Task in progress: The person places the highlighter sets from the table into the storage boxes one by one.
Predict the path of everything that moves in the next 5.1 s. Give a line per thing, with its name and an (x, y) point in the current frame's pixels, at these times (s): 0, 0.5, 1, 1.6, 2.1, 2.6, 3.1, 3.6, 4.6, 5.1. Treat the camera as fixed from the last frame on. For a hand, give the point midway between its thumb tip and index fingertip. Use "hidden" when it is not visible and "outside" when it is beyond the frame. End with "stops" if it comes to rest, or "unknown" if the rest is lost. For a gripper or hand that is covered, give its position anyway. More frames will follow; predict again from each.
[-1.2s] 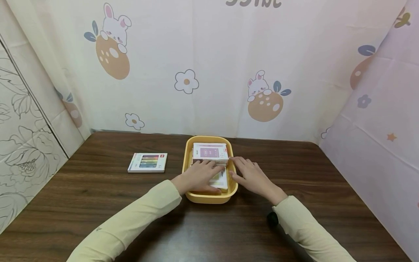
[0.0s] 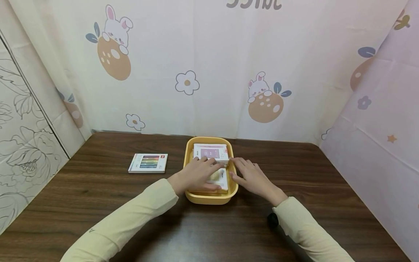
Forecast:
left hand: (229, 178) (218, 171) (202, 163) (181, 156) (172, 159) (168, 163) (164, 164) (164, 164) (166, 162) (169, 158)

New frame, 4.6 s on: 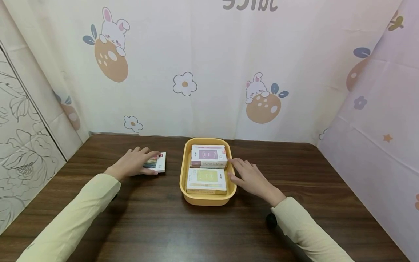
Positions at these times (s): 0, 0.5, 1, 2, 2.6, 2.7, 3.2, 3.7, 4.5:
white multicolor highlighter box: (147, 162) (151, 158) (157, 157) (180, 163) (195, 169) (198, 169) (207, 171) (207, 175) hidden
left hand: (164, 164) (167, 160) (174, 159) (196, 166) (212, 171) (215, 172) (224, 174) (225, 177) unknown

